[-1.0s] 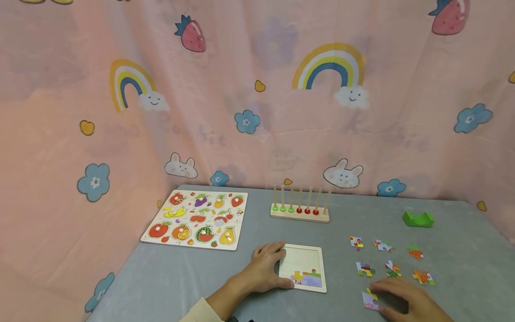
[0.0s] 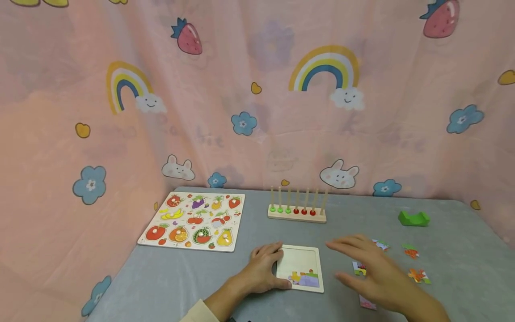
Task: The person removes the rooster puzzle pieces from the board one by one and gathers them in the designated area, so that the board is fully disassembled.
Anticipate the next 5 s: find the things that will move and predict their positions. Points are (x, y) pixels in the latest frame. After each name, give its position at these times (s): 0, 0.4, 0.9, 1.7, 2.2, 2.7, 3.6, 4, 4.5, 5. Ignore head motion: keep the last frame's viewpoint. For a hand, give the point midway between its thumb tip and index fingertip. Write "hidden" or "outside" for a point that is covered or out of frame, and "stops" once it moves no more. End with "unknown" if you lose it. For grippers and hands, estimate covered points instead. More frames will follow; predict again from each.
purple puzzle piece with a large yellow patch: (298, 278) (298, 278) (298, 278) (298, 278) (297, 278) (298, 278) (300, 274) (308, 268) (335, 268) (370, 272)
right hand: (335, 258) (314, 256) (304, 261) (304, 278) (310, 277) (308, 276) (304, 271) (314, 264) (340, 264) (375, 269)

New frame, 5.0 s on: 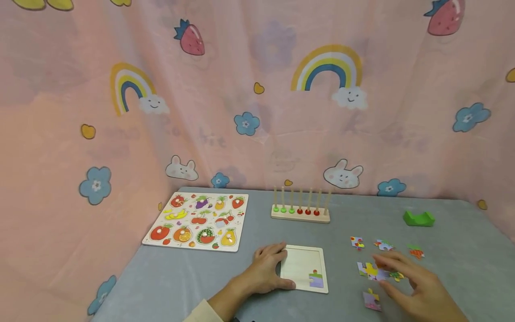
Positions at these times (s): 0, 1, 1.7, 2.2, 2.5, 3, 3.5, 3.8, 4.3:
purple puzzle piece with a large yellow patch: (375, 272) (405, 296) (405, 305) stops
right hand: (380, 269) (407, 291) (405, 297) (397, 278) (378, 269) (338, 262) (317, 266) (317, 269) (318, 273)

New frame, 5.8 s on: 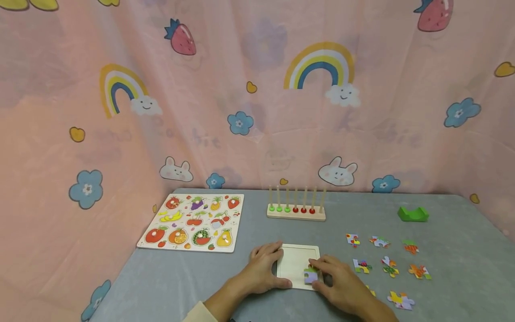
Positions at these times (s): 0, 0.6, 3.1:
purple corner puzzle piece with green stripe and red tab: (311, 275) (321, 269) hidden
right hand: (315, 270) (328, 265) unknown

